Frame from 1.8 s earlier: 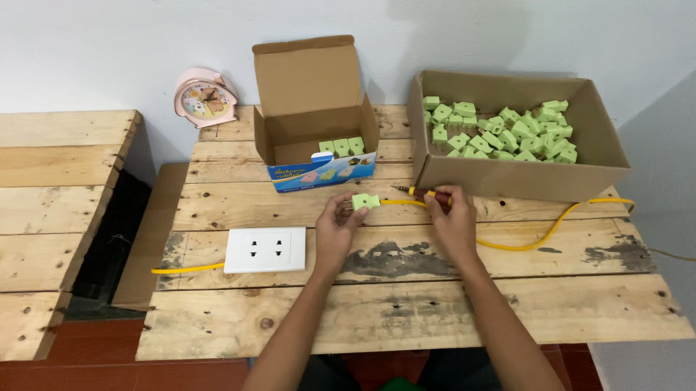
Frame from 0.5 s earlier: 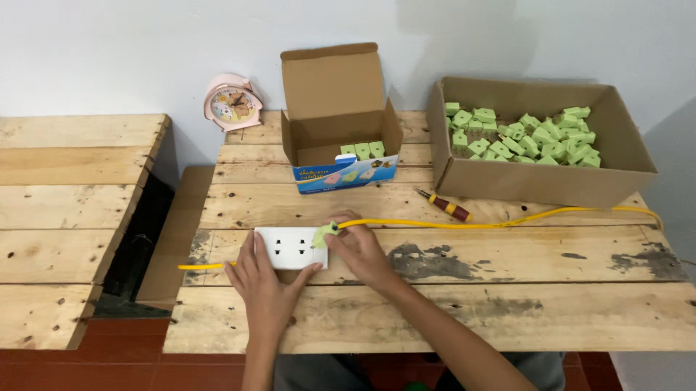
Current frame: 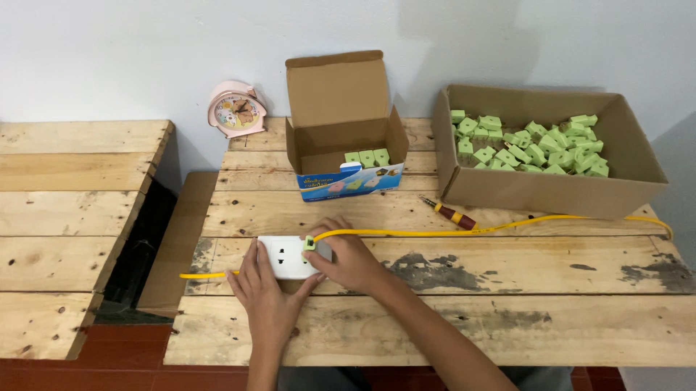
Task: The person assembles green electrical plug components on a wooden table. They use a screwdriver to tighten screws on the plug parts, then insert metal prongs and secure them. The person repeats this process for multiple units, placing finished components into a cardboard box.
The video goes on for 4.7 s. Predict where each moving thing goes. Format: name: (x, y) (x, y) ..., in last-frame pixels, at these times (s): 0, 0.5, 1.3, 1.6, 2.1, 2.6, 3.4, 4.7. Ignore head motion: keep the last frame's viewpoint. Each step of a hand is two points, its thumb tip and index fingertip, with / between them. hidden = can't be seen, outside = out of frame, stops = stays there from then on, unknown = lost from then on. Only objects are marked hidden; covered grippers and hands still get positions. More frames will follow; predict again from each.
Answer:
long yellow cable: (489, 229) (487, 232) (490, 233) (488, 235) (486, 237) (493, 239) (508, 265) (493, 240)
right hand: (305, 255)/(303, 243) (303, 255)/(300, 239) (298, 268)/(301, 231) (297, 269)/(300, 235) (300, 258)/(300, 244) (302, 255)/(300, 242) (319, 240)/(318, 230) (300, 260)/(302, 242)

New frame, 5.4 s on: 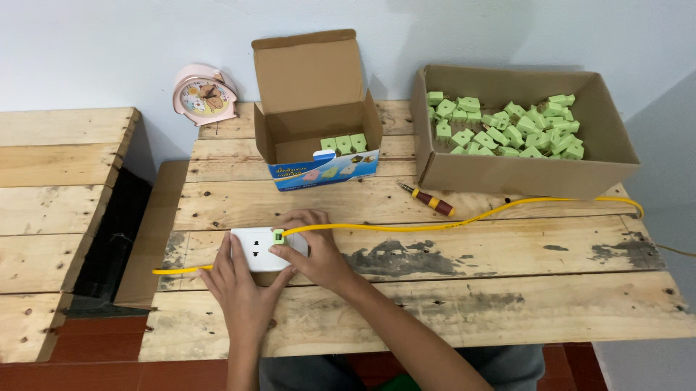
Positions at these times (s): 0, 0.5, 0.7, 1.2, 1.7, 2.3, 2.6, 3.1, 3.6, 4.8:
green plug body: (277, 237) (278, 240) (277, 244) (278, 240) (277, 236) (291, 226) (313, 216) (364, 222) (390, 222) (382, 212)
long yellow cable: (463, 223) (463, 224) (463, 226) (465, 224) (466, 220) (479, 243) (493, 266) (522, 292) (577, 241) (561, 229)
left hand: (292, 270)/(232, 236) (291, 271)/(232, 238) (287, 271)/(231, 237) (288, 269)/(231, 236) (289, 272)/(234, 234) (293, 270)/(231, 236) (297, 269)/(232, 234) (363, 239)/(362, 212) (387, 232)/(394, 214) (384, 223)/(378, 203)
right hand: (272, 250)/(275, 232) (272, 254)/(274, 236) (268, 262)/(271, 234) (272, 255)/(277, 232) (275, 246)/(276, 234) (288, 235)/(289, 222) (313, 219)/(320, 206) (360, 224)/(367, 214) (605, 209)/(562, 209) (434, 199)/(447, 190)

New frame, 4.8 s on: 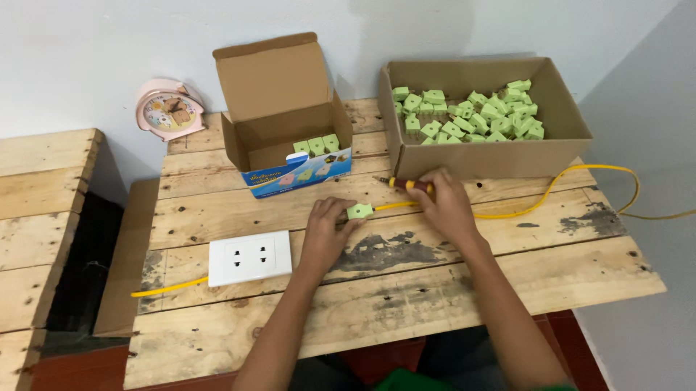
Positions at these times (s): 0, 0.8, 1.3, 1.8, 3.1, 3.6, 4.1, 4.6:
red and yellow screwdriver: (409, 185) (371, 183) (366, 182) (373, 183) (365, 183) (367, 181) stops
right hand: (409, 192)/(421, 182) (364, 180)/(369, 161) (358, 184)/(357, 162) (369, 178)/(379, 167) (369, 179)/(355, 162) (377, 172)/(362, 163) (377, 171)/(364, 163) (383, 169)/(372, 173)

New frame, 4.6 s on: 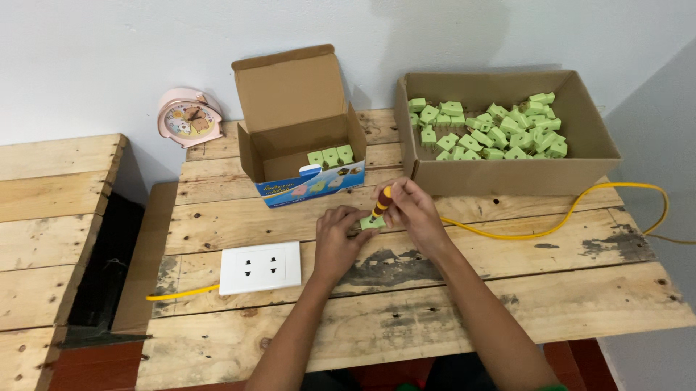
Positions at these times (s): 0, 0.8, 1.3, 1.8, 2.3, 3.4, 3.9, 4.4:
red and yellow screwdriver: (382, 202) (387, 198) (384, 200) (385, 200) (386, 200) (383, 201) (388, 202) (399, 196)
right hand: (395, 184)/(384, 187) (401, 179)/(387, 173) (400, 181)/(382, 178) (403, 180)/(381, 181) (403, 179)/(384, 172) (383, 195)/(378, 177) (377, 200)/(382, 189) (406, 183)/(404, 181)

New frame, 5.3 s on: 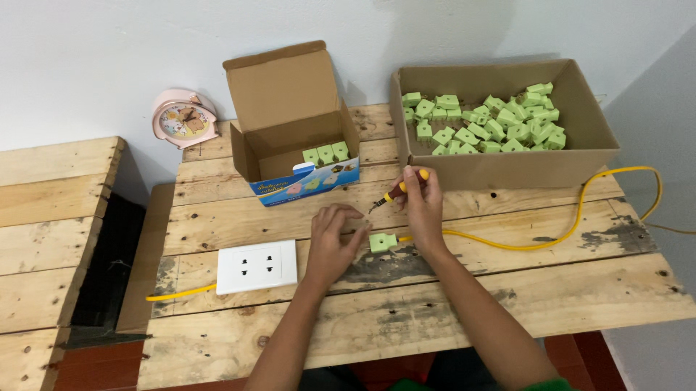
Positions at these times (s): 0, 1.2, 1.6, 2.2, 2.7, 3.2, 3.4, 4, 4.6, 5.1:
red and yellow screwdriver: (398, 190) (423, 201) (413, 204) stops
long yellow cable: (557, 242) (557, 242) (557, 242) (539, 257) (539, 254) (538, 253) (538, 251) (544, 252) (547, 247) (550, 247)
brass plug prong: hidden hidden hidden hidden hidden hidden hidden (367, 251) (368, 239) (370, 229)
brass plug prong: hidden hidden hidden hidden hidden hidden hidden (369, 260) (375, 246) (380, 235)
left hand: (365, 226)/(362, 216) (385, 254)/(377, 231) (385, 254)/(378, 234) (384, 251)/(379, 234) (379, 250)/(374, 233) (375, 237)/(375, 224) (367, 228)/(371, 224) (369, 229)/(369, 221) (390, 261)/(378, 239) (369, 229)/(369, 229)
right hand: (409, 168)/(407, 172) (426, 196)/(434, 190) (421, 207)/(424, 195) (397, 246)/(390, 234) (389, 250)/(389, 238) (387, 252)/(392, 238) (389, 253)/(392, 235) (387, 250)/(398, 248) (397, 241)/(401, 242) (402, 231)/(400, 235)

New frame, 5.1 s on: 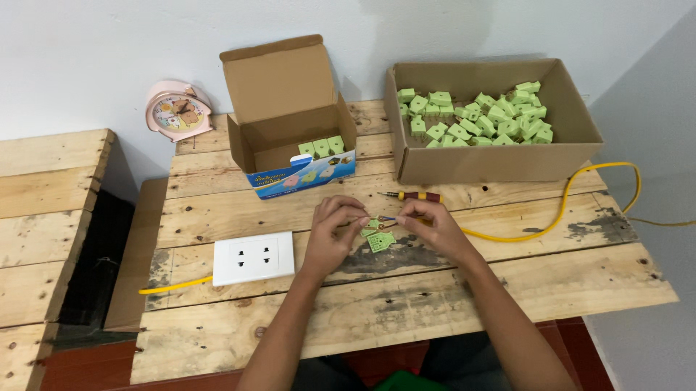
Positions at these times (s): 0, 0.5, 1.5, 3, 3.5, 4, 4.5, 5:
red and yellow screwdriver: (414, 195) (414, 195) (414, 195) (414, 195) (412, 197) (412, 190) (383, 203) (383, 203)
brass plug prong: (378, 226) (380, 231) (382, 222) (377, 224) (358, 207) (349, 197) stops
left hand: (368, 219)/(369, 219) (372, 225)/(374, 224) (360, 223)/(358, 204) (378, 226)/(376, 223) (357, 206)/(355, 203) (350, 203)/(346, 190) stops
right hand: (400, 221)/(398, 226) (393, 223)/(392, 228) (401, 217)/(399, 220) (391, 225)/(389, 224) (407, 200)/(412, 198) (408, 194)/(409, 186) (389, 210)/(386, 201) (390, 211)/(387, 201)

